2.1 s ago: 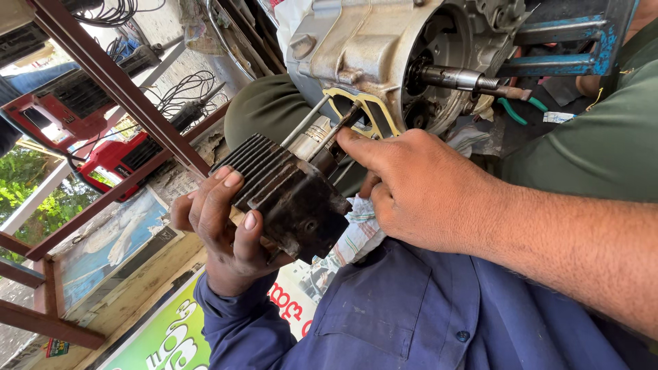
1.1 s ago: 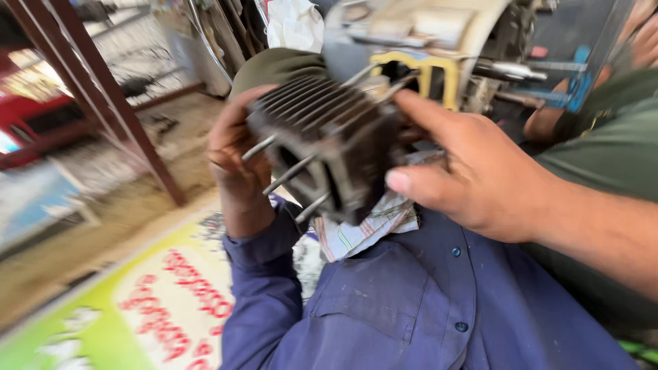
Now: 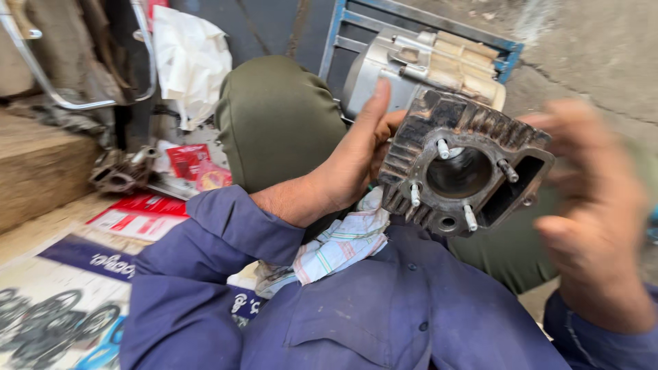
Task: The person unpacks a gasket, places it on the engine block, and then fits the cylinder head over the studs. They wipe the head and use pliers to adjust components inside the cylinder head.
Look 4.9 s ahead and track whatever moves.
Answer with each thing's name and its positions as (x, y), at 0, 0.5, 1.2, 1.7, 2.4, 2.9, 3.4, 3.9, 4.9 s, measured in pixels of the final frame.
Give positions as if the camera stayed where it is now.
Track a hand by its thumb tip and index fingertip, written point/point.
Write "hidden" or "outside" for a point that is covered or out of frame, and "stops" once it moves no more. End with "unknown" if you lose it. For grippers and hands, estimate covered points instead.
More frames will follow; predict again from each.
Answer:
dark finned cylinder head: (463, 164) (425, 167) (423, 175) (420, 169) (416, 170) (406, 161) (440, 158) (443, 161) (445, 163)
left hand: (384, 85)/(447, 120) (398, 101)/(436, 128) (388, 109)/(435, 140) (384, 115)/(435, 137) (375, 121)/(421, 149) (362, 114)/(417, 137) (365, 115)/(423, 126) (369, 117)/(418, 125) (381, 124)/(430, 131)
right hand: (520, 242)/(531, 130) (401, 232)/(433, 115) (392, 233)/(415, 119) (397, 232)/(439, 110) unknown

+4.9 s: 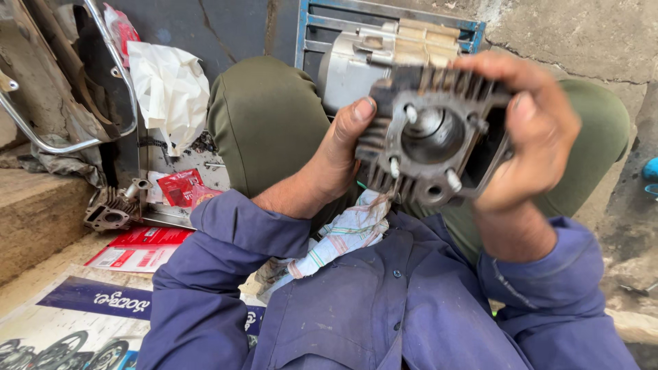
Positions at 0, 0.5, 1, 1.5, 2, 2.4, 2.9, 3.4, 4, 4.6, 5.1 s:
dark finned cylinder head: (434, 134) (430, 137) (369, 136) (397, 137) (468, 126) (475, 125) (472, 125) (469, 125) (442, 136) (473, 134) (481, 127)
left hand: (364, 105)/(414, 109) (362, 102)/(415, 104) (305, 89)/(333, 63) (313, 97)/(284, 52) (403, 197)/(425, 53) (425, 188)/(443, 58) (421, 167)/(440, 56) (413, 151)/(427, 91) (430, 204)/(476, 56) (443, 264)/(468, 12) (461, 160)/(438, 40)
right hand: (525, 115)/(489, 72) (551, 120)/(511, 67) (495, 107)/(409, 127) (590, 90)/(433, 126) (564, 94)/(469, 149) (560, 93)/(471, 143) (555, 103)/(474, 153) (570, 97)/(460, 124) (504, 112)/(430, 135) (557, 141)/(458, 82) (518, 199)/(482, 120)

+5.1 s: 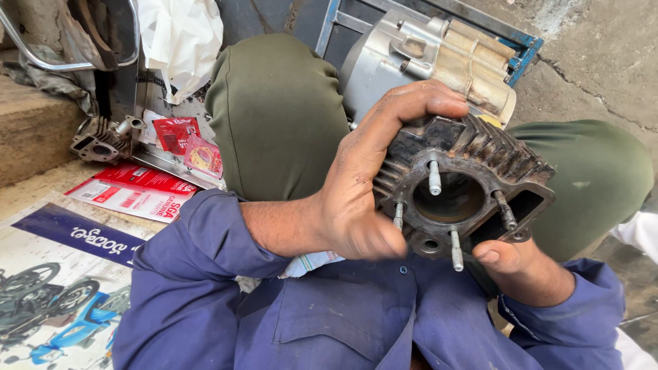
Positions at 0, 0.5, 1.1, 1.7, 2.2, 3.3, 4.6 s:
dark finned cylinder head: (461, 185) (453, 183) (468, 199) (460, 200) (458, 203) (461, 189) (443, 142)
left hand: (411, 247)/(436, 104) (431, 292)/(472, 82) (440, 130)/(470, 135) (421, 134)/(439, 149) (410, 148)/(451, 144) (446, 131)/(473, 129) (506, 361)/(604, 345)
right hand: (479, 251)/(473, 162) (494, 258)/(450, 140) (502, 270)/(442, 136) (494, 263)/(436, 138) (511, 259)/(422, 139) (498, 251)/(429, 136) (478, 186)/(431, 130)

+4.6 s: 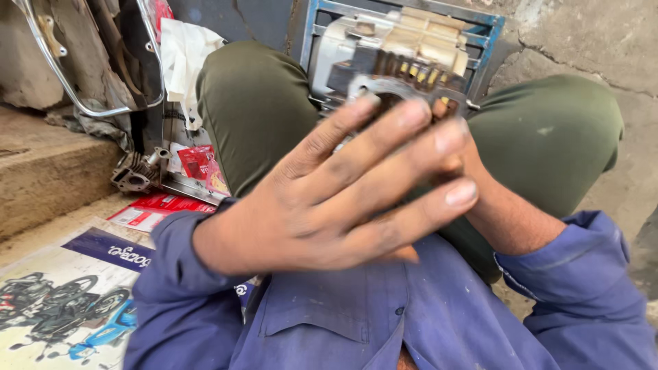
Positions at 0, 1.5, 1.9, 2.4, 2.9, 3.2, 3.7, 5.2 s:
dark finned cylinder head: (401, 98) (399, 111) (393, 112) (391, 111) (396, 113) (392, 111) (389, 111) (383, 104)
left hand: (443, 247)/(491, 178) (337, 90)/(372, 45) (333, 94)/(369, 50) (329, 85)/(366, 42) (341, 75)/(374, 43) (333, 79)/(368, 42) (326, 80)/(353, 46) (324, 58)/(355, 39)
right hand: (426, 120)/(399, 98) (433, 151)/(439, 79) (472, 108)/(438, 65) (468, 108)/(438, 65) (468, 106)/(440, 64) (460, 95)/(433, 61) (464, 91)/(433, 65) (444, 117)/(422, 70)

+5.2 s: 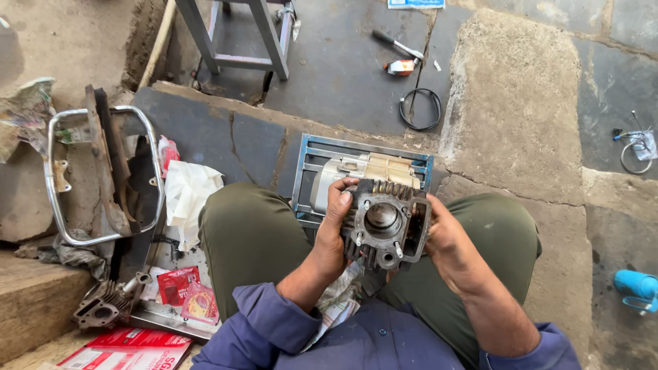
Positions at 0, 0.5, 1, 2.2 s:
dark finned cylinder head: (386, 221) (386, 221) (388, 226) (389, 206)
left hand: (343, 193)/(358, 180) (358, 187)/(362, 185) (363, 197)/(369, 187) (181, 284)/(180, 278)
right hand: (434, 227)/(405, 198) (407, 224)/(393, 199) (408, 235)/(390, 207) (414, 215)/(425, 203)

